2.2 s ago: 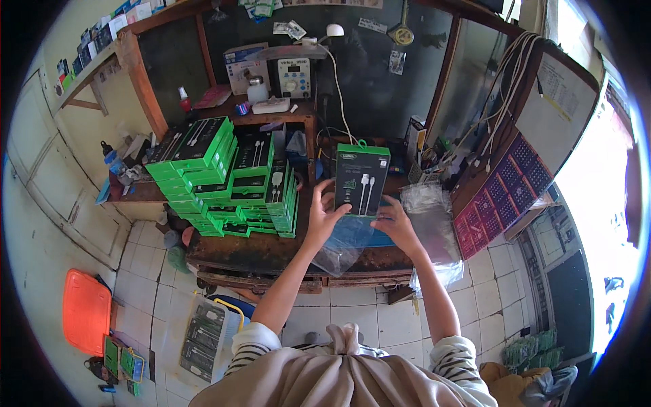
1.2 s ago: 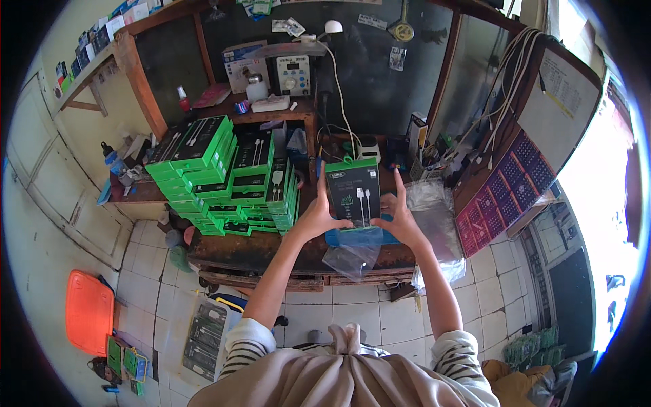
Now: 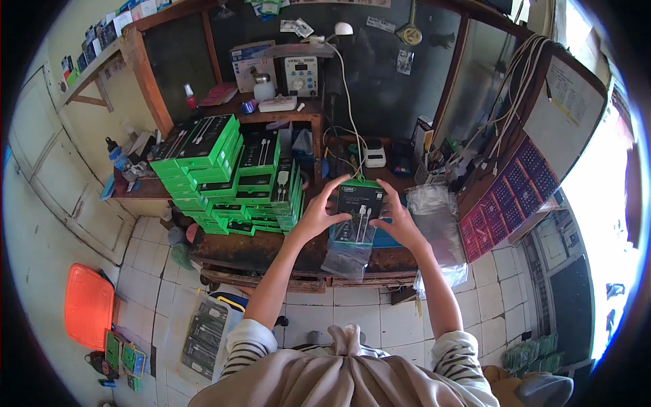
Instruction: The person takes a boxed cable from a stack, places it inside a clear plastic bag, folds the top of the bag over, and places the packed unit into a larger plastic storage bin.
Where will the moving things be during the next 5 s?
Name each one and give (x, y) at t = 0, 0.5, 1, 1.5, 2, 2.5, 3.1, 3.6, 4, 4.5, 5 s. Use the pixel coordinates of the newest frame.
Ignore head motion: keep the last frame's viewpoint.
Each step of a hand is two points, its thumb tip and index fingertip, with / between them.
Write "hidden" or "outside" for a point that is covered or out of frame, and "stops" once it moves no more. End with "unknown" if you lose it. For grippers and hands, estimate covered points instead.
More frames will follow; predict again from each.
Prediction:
green and black cable box: (358, 212) (355, 224) (356, 235) (356, 235) (355, 235) (357, 233) (360, 239) (360, 231) (358, 233) (363, 236) (356, 237)
clear plastic bag: (349, 249) (353, 244) (354, 248) (353, 249) (353, 246) (356, 235) (365, 220) (366, 201) (361, 200) (367, 201) (357, 225)
left hand: (351, 217)/(344, 175) (350, 212)/(343, 206) (346, 227)/(340, 219) (342, 222)/(340, 213) (337, 214)/(332, 219) (345, 197)/(336, 203) (351, 216)/(348, 215) (344, 189)/(342, 195) (340, 187)/(343, 193) (352, 202)/(350, 209) (346, 205)/(335, 197)
right hand: (372, 220)/(379, 182) (370, 212)/(372, 203) (376, 228)/(381, 221) (378, 225)/(382, 218) (377, 223)/(381, 222) (388, 204)/(393, 203) (379, 209)/(392, 188) (384, 192)/(385, 193) (376, 198)/(377, 200) (389, 200)/(388, 214) (374, 210)/(384, 193)

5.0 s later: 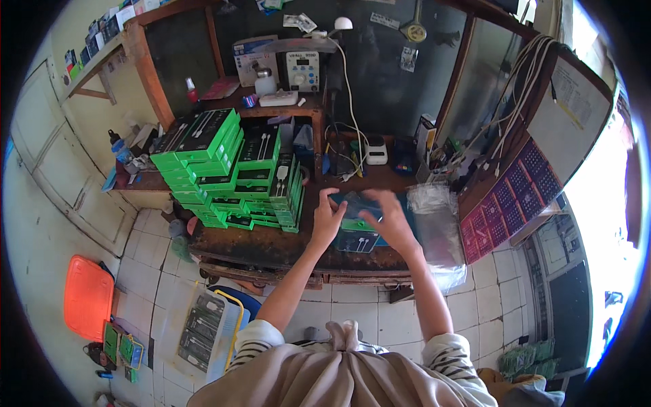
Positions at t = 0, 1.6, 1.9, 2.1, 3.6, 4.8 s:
green and black cable box: (357, 234) (195, 297) (196, 309) (199, 300) (212, 303) (212, 305)
clear plastic bag: (358, 222) (195, 295) (197, 308) (200, 300) (214, 303) (213, 305)
left hand: (347, 201)/(337, 193) (217, 309)/(190, 306) (221, 321)/(204, 316) (226, 319)/(211, 311) (242, 329)/(221, 313) (243, 333)/(215, 316)
right hand: (376, 207)/(386, 191) (218, 285)/(220, 270) (217, 302)/(211, 287) (218, 296)/(208, 283) (230, 302)/(221, 291) (250, 320)/(217, 307)

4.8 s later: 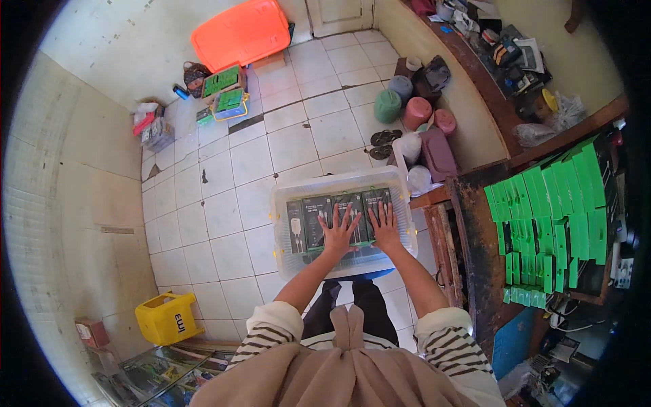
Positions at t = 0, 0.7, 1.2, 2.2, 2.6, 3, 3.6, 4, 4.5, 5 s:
green and black cable box: hidden hidden hidden hidden (575, 273) (578, 239) (539, 319) (506, 341) (512, 350) (509, 347)
left hand: (356, 250)/(360, 214) (349, 249)/(354, 210) (320, 243)/(331, 212) (357, 241)/(359, 215) (487, 292)/(504, 278) (556, 270)/(573, 260) (517, 329)/(531, 305) (490, 342)/(507, 329) (492, 365)/(510, 357) (468, 388)/(485, 386)
right hand: (371, 245)/(370, 207) (368, 247)/(357, 210) (359, 250)/(348, 213) (377, 236)/(383, 218) (502, 298)/(511, 292) (567, 237)/(567, 242) (514, 339)/(527, 328) (486, 349)/(491, 348) (481, 381)/(488, 386) (468, 394)/(474, 396)

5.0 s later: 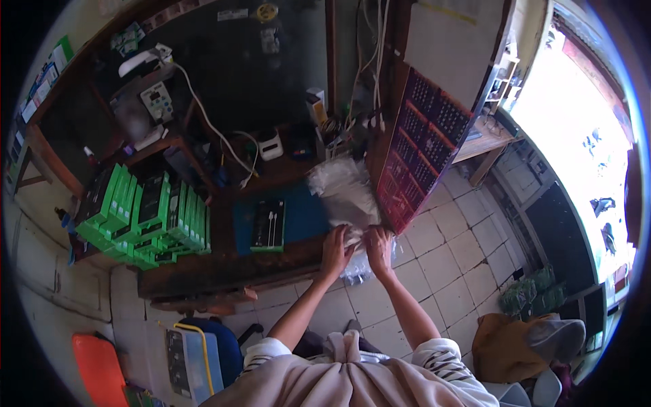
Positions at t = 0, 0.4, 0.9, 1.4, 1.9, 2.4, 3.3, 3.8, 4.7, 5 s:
clear plastic bag: (353, 229) (352, 229) (319, 226) (250, 234) (221, 220) (235, 229) (234, 235) (227, 233) (232, 235) (235, 236)
left hand: (352, 244)/(345, 224) (348, 239)/(338, 221) (307, 233)/(305, 221) (243, 240)/(212, 210) (214, 221)/(205, 207) (230, 236)/(219, 216) (221, 236)/(217, 236) (227, 238)/(218, 238) (229, 238)/(219, 241) (224, 238)/(215, 236)
right hand: (368, 237)/(371, 228) (366, 216)/(367, 214) (326, 206)/(326, 207) (263, 203)/(261, 202) (235, 204)/(235, 205) (244, 221)/(250, 229) (246, 232)/(255, 222) (234, 239)/(237, 216) (252, 231)/(254, 227) (257, 230)/(261, 229)

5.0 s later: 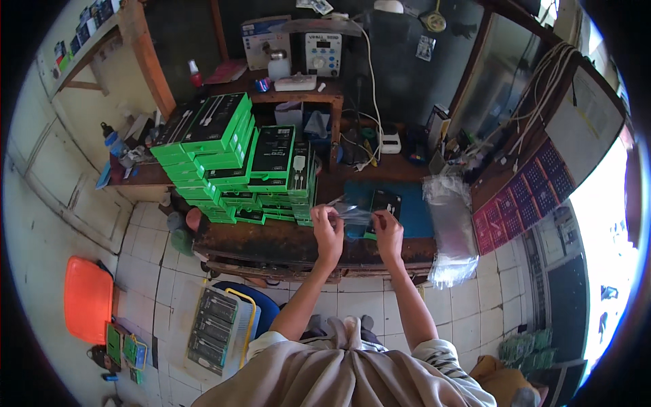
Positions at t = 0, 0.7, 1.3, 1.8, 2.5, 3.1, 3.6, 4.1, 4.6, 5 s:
green and black cable box: (384, 211) (377, 215) (374, 212) (369, 211) (429, 160) (403, 178) (399, 190) (398, 189) (391, 190) (390, 193)
clear plastic bag: (353, 218) (348, 214) (356, 215) (352, 210) (362, 202) (363, 202) (364, 210) (364, 217) (358, 219) (356, 219)
left hand: (339, 216)/(335, 212) (341, 213)/(335, 214) (344, 201)/(338, 202) (341, 187)/(332, 189) (355, 177)/(350, 177) (361, 176)/(357, 176) (354, 179)/(355, 176) (351, 184)/(346, 180) (348, 195)/(344, 185) (348, 198)/(344, 182)
right hand: (374, 217)/(377, 218) (364, 221)/(393, 199) (360, 224)/(382, 193) (356, 224)/(379, 190) (425, 171)/(422, 166) (384, 193)/(393, 179) (386, 206)/(392, 193) (389, 206)/(395, 192) (386, 209)/(392, 200) (386, 209)/(392, 199)

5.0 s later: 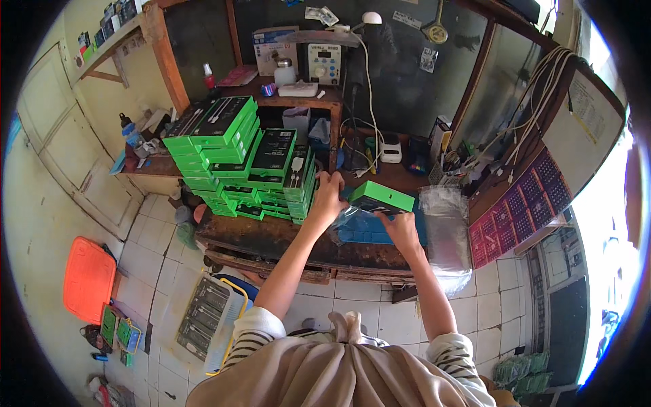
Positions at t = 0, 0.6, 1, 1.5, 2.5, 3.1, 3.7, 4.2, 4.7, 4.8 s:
green and black cable box: (381, 198) (399, 184) (397, 189) (383, 178) (367, 198) (362, 206) (355, 218) (353, 216) (359, 210) (350, 212)
clear plastic bag: (348, 221) (350, 212) (351, 217) (351, 222) (356, 219) (358, 216) (355, 215) (354, 211) (366, 182) (364, 182)
left hand: (342, 201)/(338, 184) (357, 202)/(352, 176) (362, 204)/(359, 189) (361, 202)/(355, 174) (359, 208)/(357, 168) (358, 207)/(359, 183) (353, 203)/(349, 195) (343, 190)/(342, 188) (362, 146)/(357, 139) (362, 145)/(356, 136)
right hand: (377, 213)/(384, 205) (387, 205)/(396, 196) (386, 211)/(392, 201) (377, 210)/(401, 181) (381, 203)/(389, 173) (376, 206)/(382, 185) (376, 201)/(380, 194) (373, 192)/(375, 192) (392, 158)/(396, 153) (387, 165)/(390, 162)

